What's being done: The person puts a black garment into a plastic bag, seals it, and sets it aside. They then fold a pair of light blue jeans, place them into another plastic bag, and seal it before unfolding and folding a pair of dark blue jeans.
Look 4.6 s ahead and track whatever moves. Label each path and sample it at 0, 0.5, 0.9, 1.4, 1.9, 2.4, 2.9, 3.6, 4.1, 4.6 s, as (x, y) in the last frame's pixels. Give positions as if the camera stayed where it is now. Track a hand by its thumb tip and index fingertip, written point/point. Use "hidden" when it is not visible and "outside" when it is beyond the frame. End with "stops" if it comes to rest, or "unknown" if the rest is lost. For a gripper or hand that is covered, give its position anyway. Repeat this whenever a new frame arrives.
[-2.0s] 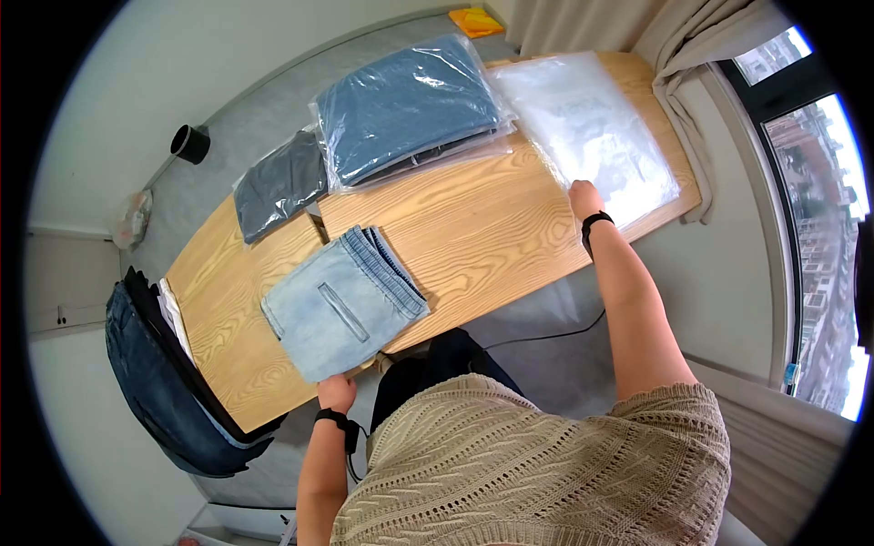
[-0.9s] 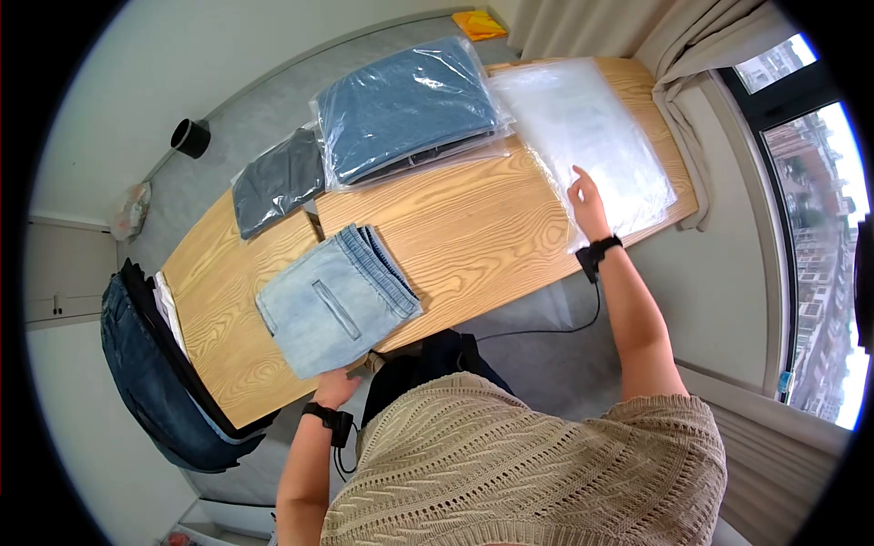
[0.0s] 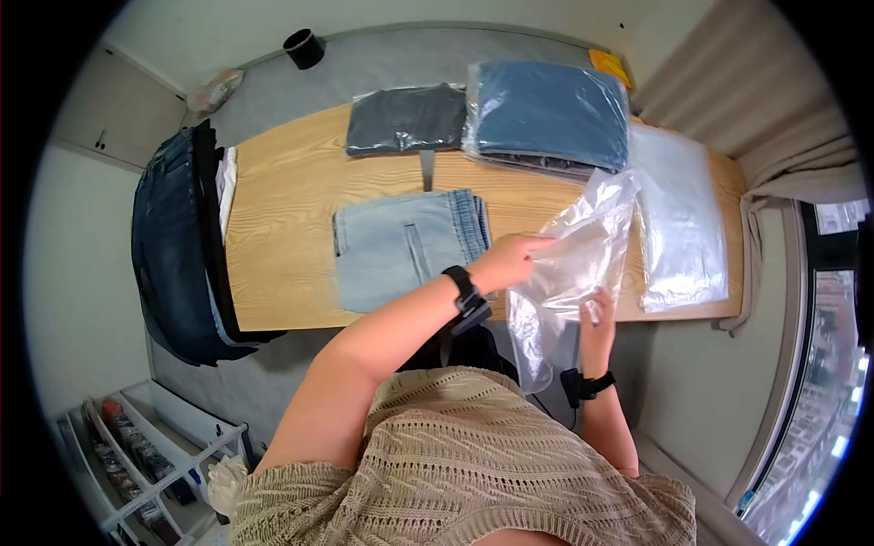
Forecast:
light blue jeans: (407, 248) (407, 248) (431, 255) (404, 255) (446, 250) (422, 299) (374, 283) (269, 256) (321, 276) (308, 274)
clear plastic bag: (571, 266) (317, 216) (282, 239) (263, 245) (268, 243) (281, 229) (262, 210) (164, 244) stops
left hand: (526, 255)/(554, 236) (282, 222)/(284, 187) (256, 243)/(249, 221) (253, 287)/(252, 267) (278, 233)/(267, 214) (303, 163)/(301, 149) (265, 151)/(262, 146) (262, 314)/(273, 298) (279, 317)/(279, 310) (292, 312)/(268, 296)
right hand: (581, 306)/(592, 297) (487, 241)/(501, 237) (477, 254)/(510, 244) (457, 253)/(464, 242) (518, 268)/(539, 241) (509, 360)/(542, 340) (456, 339)/(484, 312) (287, 264)/(301, 234) (348, 261)/(360, 246) (326, 283)/(343, 244)

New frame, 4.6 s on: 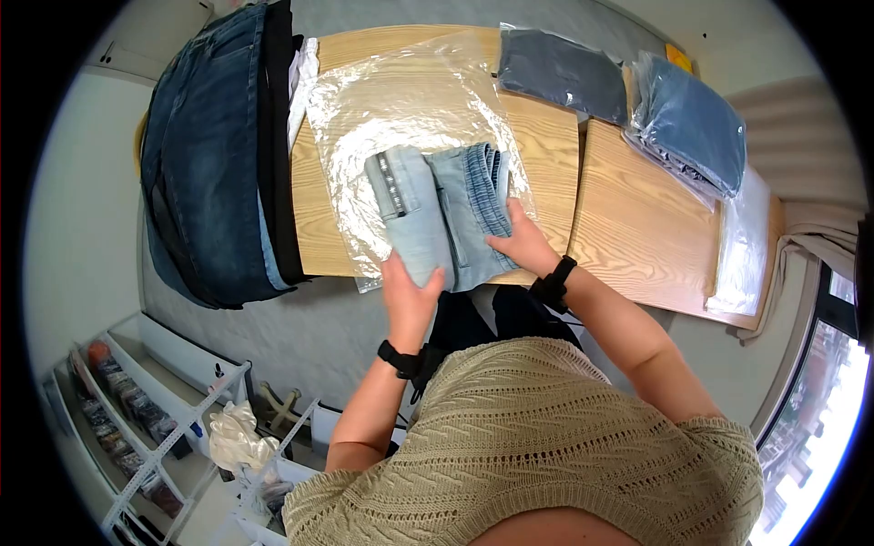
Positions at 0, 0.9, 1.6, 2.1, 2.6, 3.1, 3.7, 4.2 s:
light blue jeans: (441, 216) (477, 206) (542, 215) (556, 248) (499, 302) (511, 268) (455, 212) (447, 207)
clear plastic bag: (410, 143) (410, 143) (407, 171) (411, 174) (431, 172) (430, 181) (415, 196) (399, 197)
left hand: (440, 267)/(400, 242) (492, 294)/(491, 244) (382, 280)/(384, 268) (404, 277)/(418, 259) (408, 270)/(425, 221) (439, 276)/(455, 227) (459, 312)/(494, 281) (438, 307)/(457, 285)
right hand: (488, 236)/(507, 192) (486, 235)/(494, 214) (563, 237)/(563, 220) (583, 283)/(591, 254) (540, 320)/(539, 293) (526, 278)/(534, 250) (469, 228)/(481, 205) (469, 204)/(482, 198)

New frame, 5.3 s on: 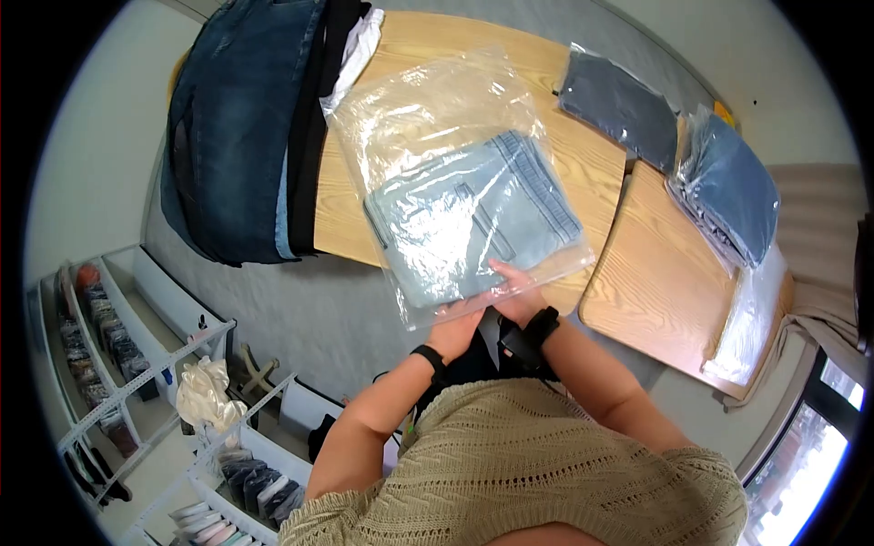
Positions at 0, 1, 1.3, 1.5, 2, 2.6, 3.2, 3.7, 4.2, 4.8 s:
light blue jeans: (472, 218) (433, 114) (433, 115) (433, 115) (433, 115) (477, 186) (531, 199) (516, 146) (507, 199) (507, 199)
clear plastic bag: (457, 187) (455, 161) (453, 170) (452, 178) (462, 182) (508, 206) (590, 138) (528, 216) (506, 268) (501, 241)
left hand: (472, 318)/(484, 296) (477, 317)/(488, 293) (475, 322)/(484, 301) (431, 326)/(424, 325) (403, 299)/(404, 309) (133, 334)/(165, 400) unknown
right hand: (491, 256)/(465, 267) (453, 155)/(449, 146) (450, 178)/(451, 175) (492, 299)/(484, 293) (578, 243)/(580, 253) (817, 253)/(807, 268) unknown

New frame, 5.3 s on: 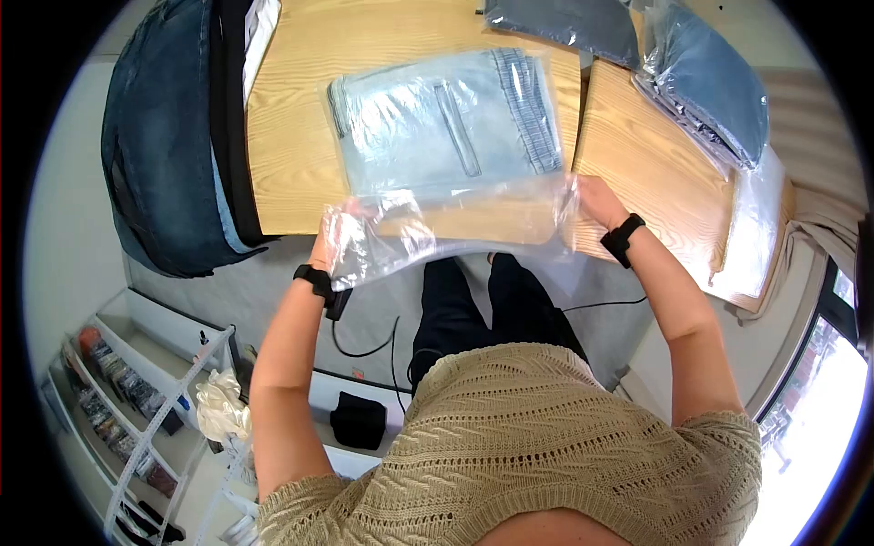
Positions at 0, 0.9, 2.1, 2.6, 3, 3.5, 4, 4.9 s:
light blue jeans: (445, 126) (446, 133) (451, 150) (449, 143) stops
clear plastic bag: (448, 164) (446, 129) (451, 147) (450, 140) stops
left hand: (363, 212)/(368, 199) (323, 135)/(340, 159) (348, 198)/(362, 210) (430, 173)/(433, 130) (429, 172)/(433, 130) (425, 168)/(430, 127) (415, 160)/(421, 118) (426, 168)/(425, 129)
right hand: (562, 180)/(552, 180) (560, 108)/(554, 128) (486, 181)/(491, 150) (472, 156)/(467, 119) (471, 151)/(465, 119) (466, 151)/(467, 116) (429, 161)/(426, 129) (503, 147)/(503, 114)

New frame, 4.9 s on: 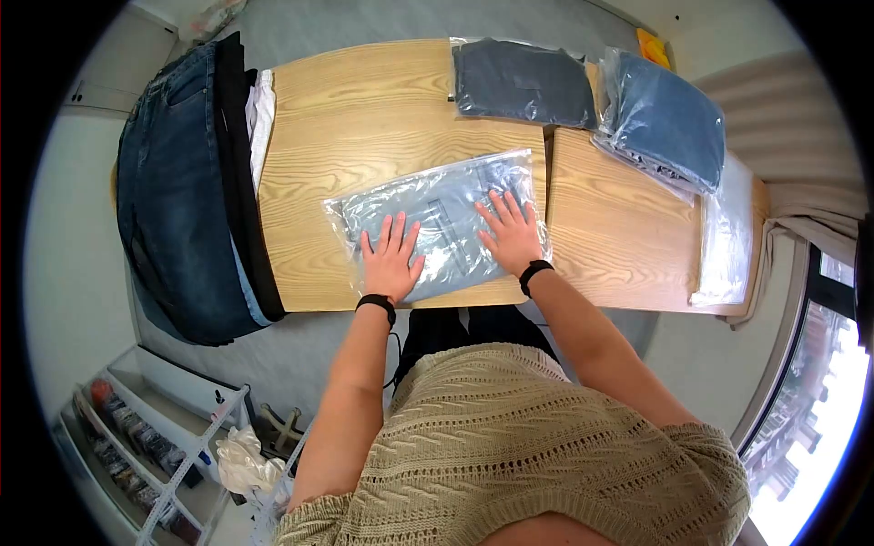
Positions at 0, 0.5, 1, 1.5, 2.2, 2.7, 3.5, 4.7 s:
light blue jeans: (440, 227) (440, 227) (440, 227) (437, 224) (408, 180) (411, 183) (437, 235) (433, 224)
clear plastic bag: (440, 224) (440, 224) (440, 224) (437, 221) (408, 179) (411, 182) (437, 235) (433, 224)
left hand: (421, 254)/(417, 221) (418, 255)/(416, 220) (394, 303)/(401, 275) (381, 289)/(396, 257) (290, 206)/(297, 190) (337, 231)/(326, 217) (375, 288)/(368, 284) (418, 258)/(420, 221)
right hand: (482, 228)/(479, 200) (483, 229)/(480, 201) (523, 275)/(501, 250) (525, 258)/(513, 230) (502, 187)/(507, 149) (503, 185)/(509, 167) (514, 272)/(528, 226) (448, 240)/(441, 211)

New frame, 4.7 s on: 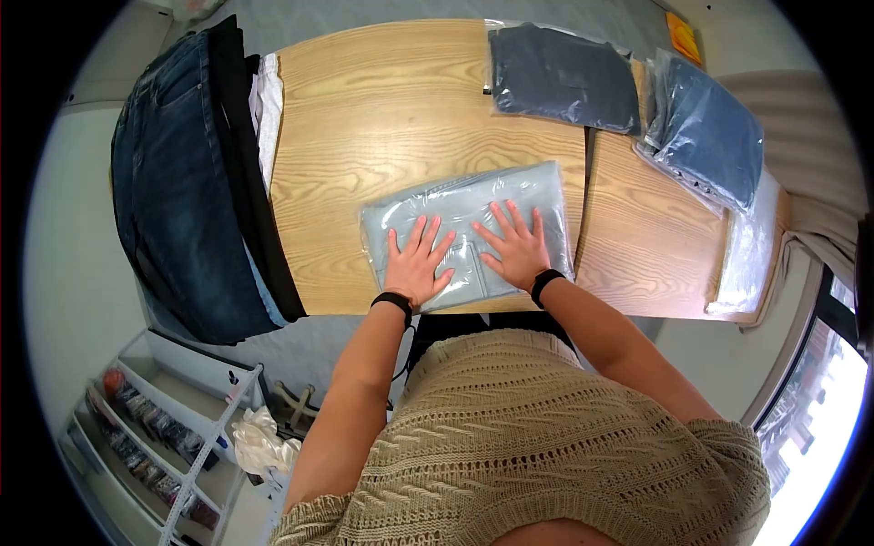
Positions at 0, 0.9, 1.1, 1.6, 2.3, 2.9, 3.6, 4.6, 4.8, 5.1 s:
light blue jeans: (467, 235) (465, 240) (468, 241) (504, 299) (774, 208) (728, 137) (720, 128) stops
clear plastic bag: (467, 235) (465, 240) (468, 241) (504, 299) (774, 208) (728, 137) (720, 128) stops
left hand: (449, 268)/(452, 231) (383, 279)/(371, 268) (404, 293)/(392, 279) (394, 319)/(393, 298) (732, 208)/(729, 173) (686, 137)/(674, 115) (492, 215)/(495, 182) (253, 294)/(238, 297) (237, 290)/(236, 294) (241, 303)/(236, 307)
right hand: (483, 252)/(476, 221) (543, 239)/(564, 222) (541, 246)/(549, 230) (597, 324)/(591, 289) (797, 272)/(803, 248) (765, 193)/(770, 182) (720, 232)/(719, 226) (596, 316)/(577, 307) (563, 325)/(541, 316) (473, 351)/(451, 349)

